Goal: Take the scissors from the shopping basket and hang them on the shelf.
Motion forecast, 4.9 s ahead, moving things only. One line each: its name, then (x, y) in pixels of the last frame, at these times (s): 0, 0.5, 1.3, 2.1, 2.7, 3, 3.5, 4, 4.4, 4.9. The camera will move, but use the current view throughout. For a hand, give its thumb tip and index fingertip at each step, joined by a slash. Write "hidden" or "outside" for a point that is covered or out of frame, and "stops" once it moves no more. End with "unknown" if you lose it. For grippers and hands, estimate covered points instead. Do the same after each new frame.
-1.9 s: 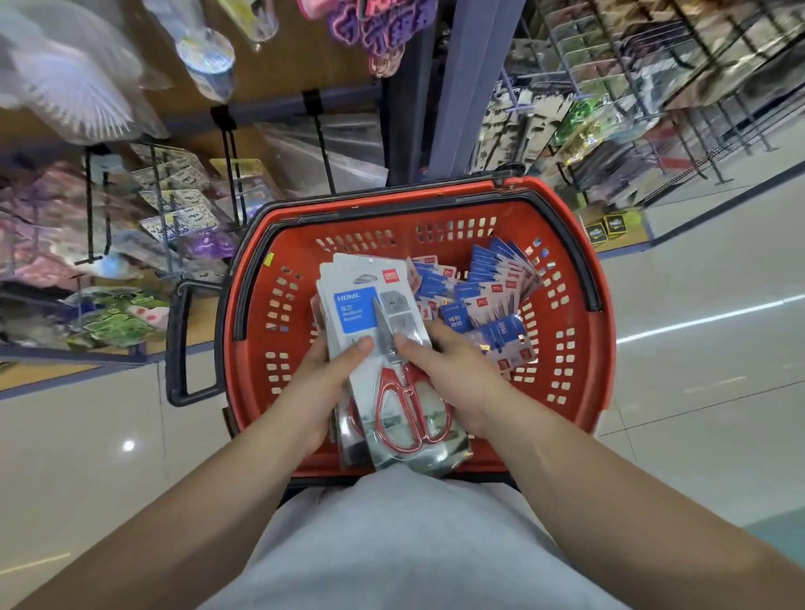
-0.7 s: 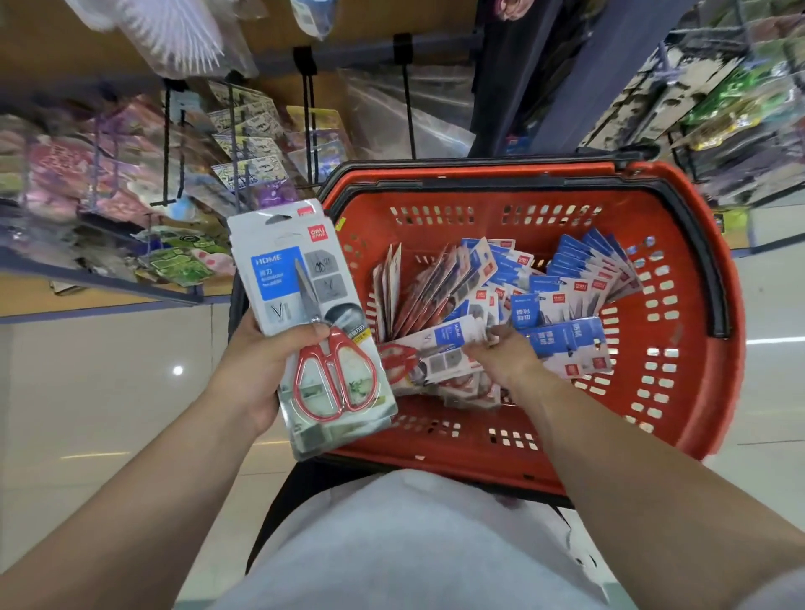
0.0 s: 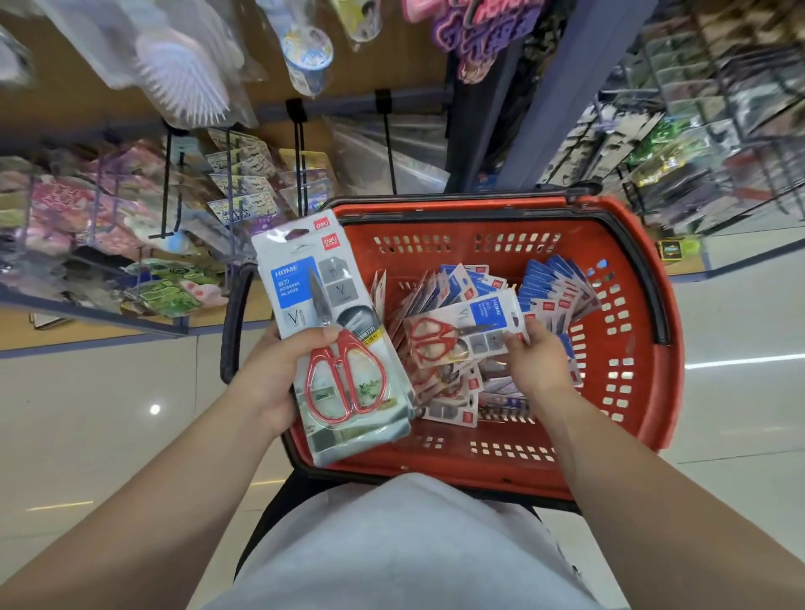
stack of red scissors packs: (333, 337) (311, 298) outside hidden hidden hidden hidden hidden hidden hidden
small red scissors pack: (465, 330) (491, 290) (1, 211) hidden hidden hidden hidden hidden hidden hidden
left hand: (340, 340)/(337, 310) (306, 293)/(314, 270) outside unknown
right hand: (505, 333)/(502, 324) (540, 232)/(526, 228) outside unknown

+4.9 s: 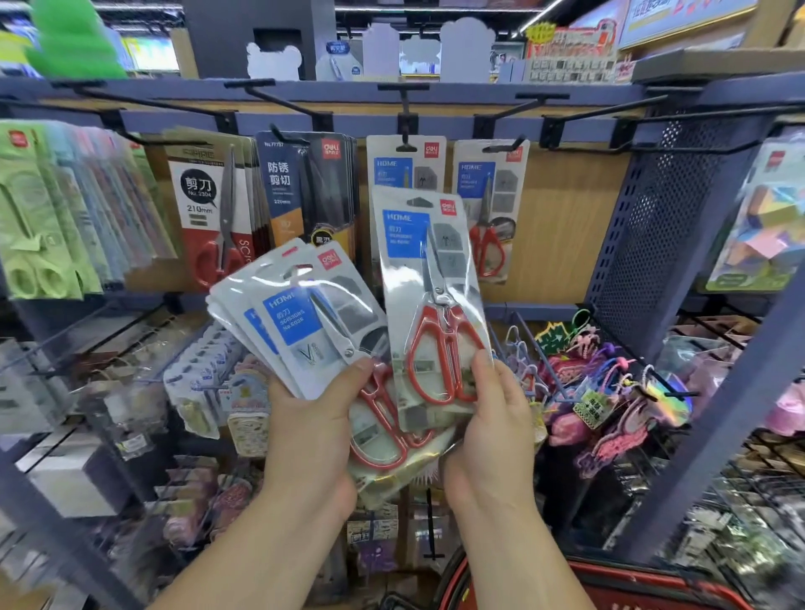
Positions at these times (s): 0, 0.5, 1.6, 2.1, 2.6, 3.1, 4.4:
stack of red scissors packs: (327, 365) (283, 349) (294, 359) (297, 344) (301, 361) (263, 347) (321, 370)
large red scissors pack: (431, 308) (418, 236) (401, 176) (401, 176) (401, 176) hidden hidden
large red scissors pack: hidden hidden hidden (394, 336) (413, 308) (401, 242) (403, 218)
left hand: (370, 363)/(339, 339) (322, 361)/(274, 322) (327, 366)/(295, 322) (362, 361)/(337, 323) (333, 356)/(302, 325) (289, 353)/(257, 318) (341, 364)/(318, 335)
right hand: (474, 353)/(453, 349) (466, 304)/(460, 301) (379, 319)/(388, 302) (374, 394)/(405, 360) (432, 347)/(430, 337) (422, 283)/(420, 285) (339, 420)/(371, 359)

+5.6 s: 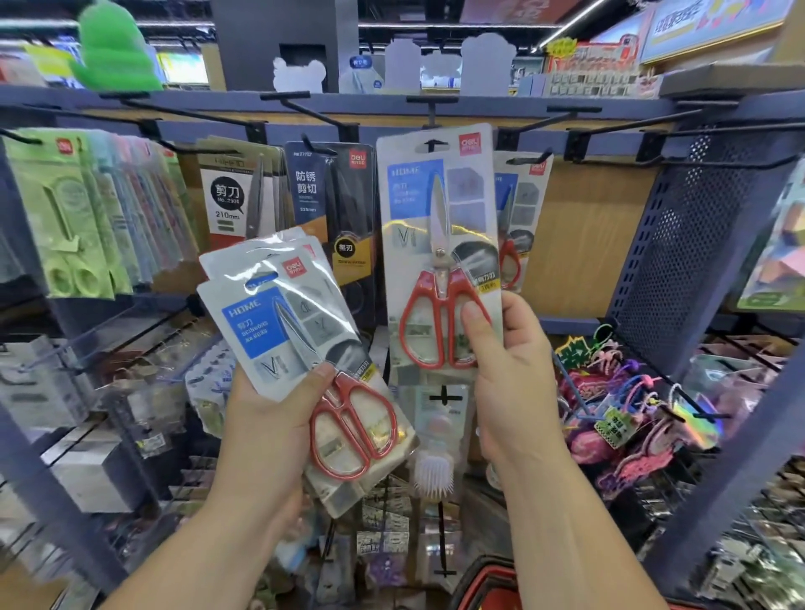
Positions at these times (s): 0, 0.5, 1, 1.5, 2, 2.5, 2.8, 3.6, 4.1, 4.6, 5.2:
stack of red scissors packs: (312, 371) (305, 372) (325, 368) (365, 377) (327, 351) (331, 364) (311, 356) (296, 325) (309, 325) (297, 312) (292, 313)
large red scissors pack: (441, 254) (426, 240) (429, 224) (429, 224) (429, 224) (429, 224) hidden hidden hidden hidden hidden
large red scissors pack: hidden hidden hidden hidden (406, 364) (446, 337) (435, 264) (425, 239) (392, 216) (392, 216) hidden
large red scissors pack: hidden hidden hidden hidden hidden hidden hidden hidden hidden (389, 333) (420, 268)
left hand: (328, 366)/(308, 330) (324, 370)/(300, 331) (339, 363)/(317, 324) (380, 361)/(362, 334) (359, 364)/(359, 336) (330, 356)/(332, 323) (305, 347)/(309, 317) (286, 326)/(293, 295) (310, 326)/(321, 298) (328, 338)/(342, 308) (299, 318)/(304, 290)
right hand: (465, 306)/(459, 303) (441, 270)/(440, 300) (458, 299)/(475, 295) (375, 433)/(412, 376) (442, 396)/(435, 386) (479, 380)/(460, 380) (474, 322)/(460, 320) (447, 269)/(442, 297) (368, 323)/(389, 310) (363, 353)/(413, 342) (410, 310)/(433, 298)

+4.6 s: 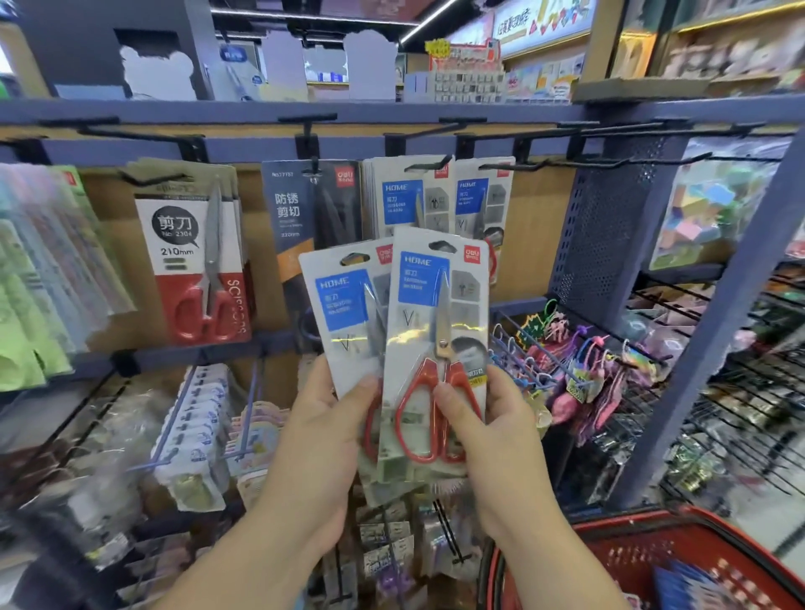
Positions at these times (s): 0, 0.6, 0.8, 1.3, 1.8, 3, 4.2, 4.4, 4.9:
stack of red scissors packs: (350, 352) (340, 354) (329, 351) (412, 281) (427, 263) (433, 244) hidden hidden hidden
large red scissors pack: (435, 352) (470, 284) (463, 268) (482, 263) (478, 258) hidden hidden hidden hidden
left hand: (376, 371)/(380, 337) (329, 356)/(333, 326) (310, 358)/(320, 323) (387, 289)/(401, 260) (398, 283)/(408, 267) (431, 362)/(404, 328) outside outside outside
right hand: (430, 379)/(448, 355) (469, 327)/(486, 311) (468, 307)/(481, 288) (479, 311)/(482, 299) (487, 317)/(478, 313) (533, 371)/(527, 369) outside outside outside

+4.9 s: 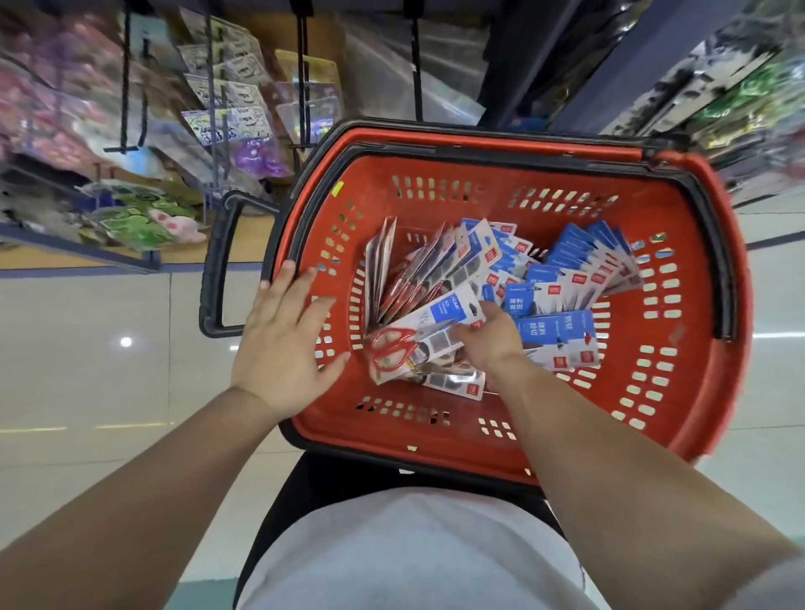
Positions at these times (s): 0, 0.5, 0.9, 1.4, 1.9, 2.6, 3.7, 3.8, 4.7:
small red scissors pack: (425, 333) (462, 324) (373, 291) (308, 283) (347, 256) (414, 340) (258, 293) (257, 293) (363, 289)
bunch of red scissors packs: (430, 270) (430, 270) (440, 271) (419, 276) (458, 287) (417, 345) hidden hidden hidden
bunch of red scissors packs: (379, 270) (379, 270) (379, 270) (379, 270) (379, 270) hidden (392, 274) (393, 272) (501, 346)
left hand: (346, 351)/(326, 302) (424, 349)/(399, 290) (369, 306)/(360, 287) (303, 294)/(293, 274) (333, 271)/(333, 249) (429, 345)/(409, 305) (282, 293)/(251, 264) (280, 295)/(250, 264) (397, 294)/(356, 247)
right hand: (457, 325)/(464, 309) (500, 314)/(494, 300) (469, 245)/(477, 254) (442, 254)/(450, 256) (498, 266)/(505, 246) (434, 292)/(444, 273) (400, 250)/(405, 252) (407, 251)/(408, 255) (557, 263)/(558, 258)

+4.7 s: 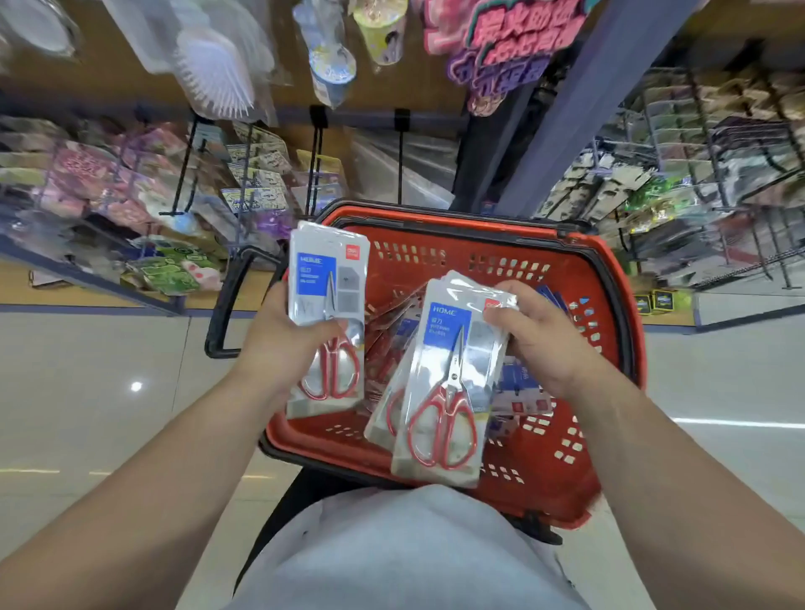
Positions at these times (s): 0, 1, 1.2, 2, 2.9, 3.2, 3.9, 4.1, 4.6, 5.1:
bunch of red scissors packs: (443, 377) (341, 399) (329, 387) (260, 334) (310, 333) (339, 391) (324, 410) (291, 400) (114, 319) outside
bunch of red scissors packs: hidden (399, 329) (399, 329) (393, 323) (463, 396) (433, 395) (417, 376) (382, 381) (252, 325) (159, 218)
left hand: (355, 325)/(326, 288) (349, 387)/(342, 362) (349, 378)/(338, 348) (282, 335)/(259, 311) (334, 343)/(304, 296) (363, 386)/(338, 350) (381, 411)/(349, 351) (362, 413)/(343, 349) (184, 328)/(195, 297) (56, 167)/(139, 158)
right hand: (481, 310)/(478, 304) (365, 366)/(354, 354) (360, 337)/(330, 351) (399, 307)/(401, 309) (470, 337)/(452, 330) (427, 371)/(429, 349) (409, 366)/(407, 340) (373, 369)/(372, 339) (236, 301)/(247, 284) (128, 186)/(138, 156)

